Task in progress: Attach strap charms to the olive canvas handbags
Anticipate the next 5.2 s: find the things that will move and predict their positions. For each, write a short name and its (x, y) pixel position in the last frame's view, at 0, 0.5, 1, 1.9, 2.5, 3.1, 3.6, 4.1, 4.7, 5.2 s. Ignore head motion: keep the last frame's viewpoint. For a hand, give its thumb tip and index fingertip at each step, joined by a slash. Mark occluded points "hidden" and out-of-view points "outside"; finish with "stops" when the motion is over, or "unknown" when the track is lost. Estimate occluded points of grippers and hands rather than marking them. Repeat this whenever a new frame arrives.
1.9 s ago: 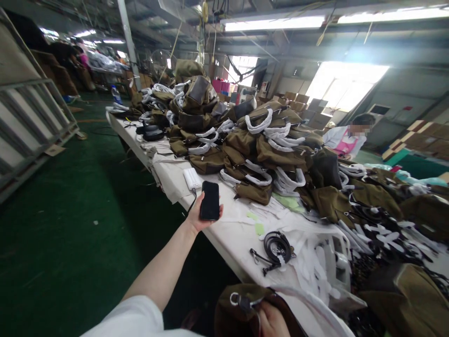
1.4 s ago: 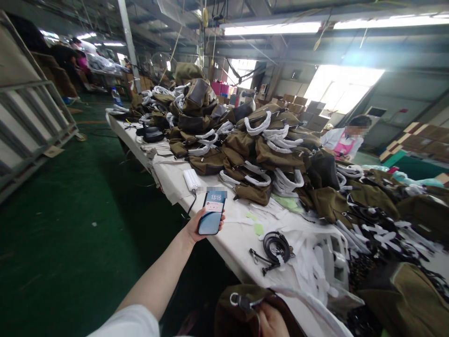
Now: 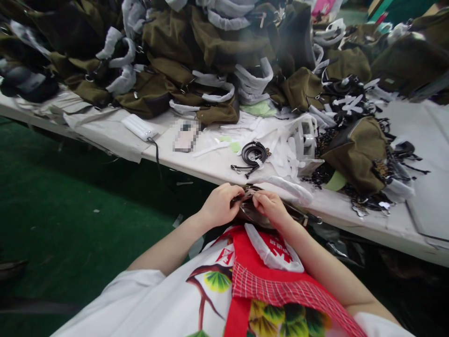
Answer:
olive canvas handbag with white-wrapped handles: (253, 208) (251, 202) (249, 200) (251, 200) (258, 209) (253, 201) (253, 202) stops
left hand: (238, 204)/(245, 198) (243, 194)/(246, 192) (242, 191)/(242, 192) (242, 195)/(244, 196) (250, 209)/(248, 211) (235, 196)/(236, 197) (235, 195)/(236, 196) (235, 195)/(236, 196) (236, 195)/(237, 195) (234, 199)/(237, 197)
right hand: (254, 195)/(256, 208) (252, 195)/(255, 211) (248, 198)/(252, 215) (256, 206)/(268, 227) (257, 192)/(251, 200) (260, 189)/(271, 205) (258, 191)/(268, 206) (256, 191)/(266, 207) (254, 191)/(264, 207) (250, 191)/(256, 205)

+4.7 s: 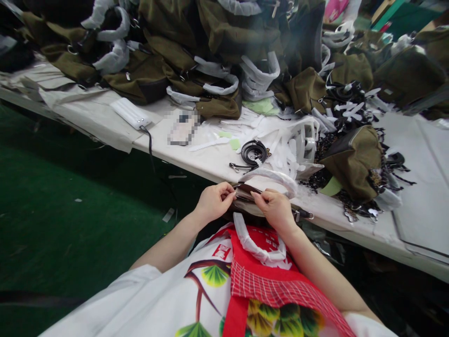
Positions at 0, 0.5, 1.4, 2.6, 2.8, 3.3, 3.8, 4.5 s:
left hand: (234, 195)/(235, 195) (232, 199)/(235, 197) (234, 196)/(232, 196) (238, 165)/(239, 162) (237, 171)/(231, 164) (231, 167)/(232, 164) (237, 181)/(242, 179) (244, 176)/(241, 168)
right hand: (253, 193)/(262, 209) (248, 191)/(254, 206) (248, 193)/(253, 205) (254, 196)/(250, 203) (254, 195)/(250, 201) (255, 193)/(251, 200) (247, 192)/(243, 198) (250, 196)/(252, 192)

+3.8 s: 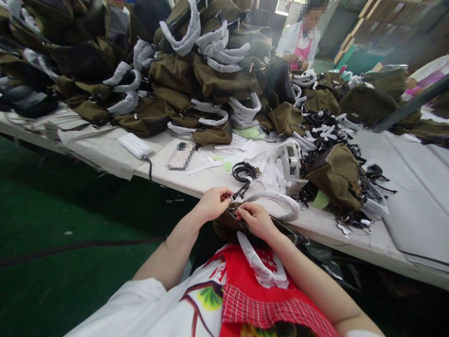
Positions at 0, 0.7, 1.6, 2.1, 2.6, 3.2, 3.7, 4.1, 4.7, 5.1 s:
olive canvas handbag with white-wrapped handles: (239, 225) (241, 225) (243, 227) (248, 227) (249, 228) (249, 225) (249, 225) (250, 225) (257, 231) (249, 229)
coiled black shoulder strap: (243, 173) (243, 175) (242, 177) (241, 178) (241, 178) (242, 176) (243, 176) (243, 178) (234, 168) (261, 212)
left hand: (230, 200)/(235, 198) (235, 194)/(233, 187) (242, 206)/(241, 209) (242, 209)/(241, 215) (242, 209)/(241, 215) (244, 207)/(243, 214) (248, 205)/(246, 213) (233, 174)/(229, 179) (234, 168)/(229, 164) (245, 209)/(248, 203)
right hand: (240, 210)/(237, 216) (242, 213)/(244, 209) (247, 210)/(249, 207) (246, 213)/(244, 211) (246, 212)/(243, 211) (246, 211)/(246, 212) (247, 209)/(246, 211) (265, 239)/(261, 231) (276, 251)/(275, 253) (241, 235)/(238, 217)

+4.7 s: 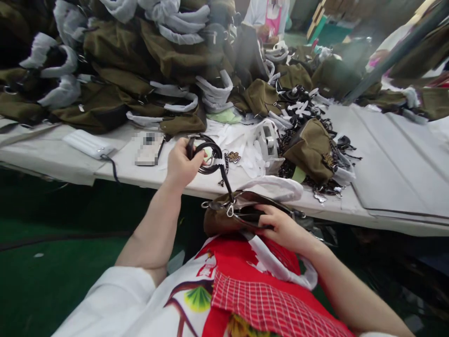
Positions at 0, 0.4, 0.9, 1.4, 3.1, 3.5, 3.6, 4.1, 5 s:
olive canvas handbag with white-wrapped handles: (239, 215) (231, 215) (225, 216) (226, 220) (223, 216) (225, 213) (227, 215) (232, 214) (223, 213)
coiled black shoulder strap: (206, 154) (237, 196) (218, 192) (225, 211) hidden hidden hidden hidden hidden
left hand: (205, 155)/(199, 152) (220, 195)/(222, 189) (208, 192)/(213, 184) (217, 204)/(219, 203) (234, 209)/(238, 208) (222, 235)/(225, 232) (221, 238)/(224, 235) (236, 239)/(234, 230) (212, 193)/(218, 195)
right hand: (258, 230)/(257, 232) (223, 222)/(218, 205) (238, 215)/(239, 216) (233, 232)/(238, 235) (236, 228)/(239, 234) (272, 208)/(268, 210) (282, 204)/(281, 203) (270, 204)/(266, 199) (267, 185)/(265, 185)

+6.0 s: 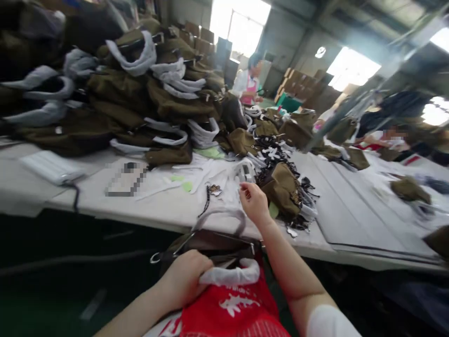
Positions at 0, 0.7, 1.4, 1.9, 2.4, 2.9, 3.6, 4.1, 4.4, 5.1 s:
olive canvas handbag with white-wrapped handles: (214, 253) (203, 251) (187, 246) (191, 247) (192, 248) (190, 250) (189, 250) (187, 247) (187, 247) (200, 254)
braided cord charm with metal ring and pendant: (211, 194) (213, 186) (249, 223) (243, 232) (233, 249) (237, 235) (235, 248) (232, 280) (246, 279) (232, 273)
left hand: (207, 282)/(209, 284) (190, 243)/(188, 240) (245, 250)/(243, 242) (230, 247)/(231, 245) (236, 257)/(233, 259) (233, 246)/(238, 234) (231, 239)/(236, 249) (232, 241)/(232, 246) (232, 240)/(231, 244) (226, 209)/(222, 214)
right hand: (240, 193)/(238, 189) (215, 188)/(218, 191) (267, 222)/(257, 224) (258, 231)/(253, 228) (239, 249)/(232, 241) (235, 242)/(232, 242) (237, 247)/(234, 254) (238, 242)/(235, 251) (237, 239)/(238, 250) (229, 235)/(230, 244)

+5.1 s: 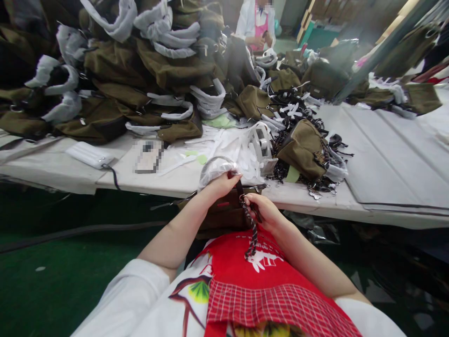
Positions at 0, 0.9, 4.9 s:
olive canvas handbag with white-wrapped handles: (221, 213) (224, 215) (306, 119)
braided cord charm with metal ring and pendant: (251, 227) (243, 209) (328, 159)
left hand: (241, 174)/(238, 178) (231, 186)/(226, 190) (204, 180)/(199, 168)
right hand: (246, 196)/(248, 205) (236, 192)/(234, 201) (363, 125)/(357, 124)

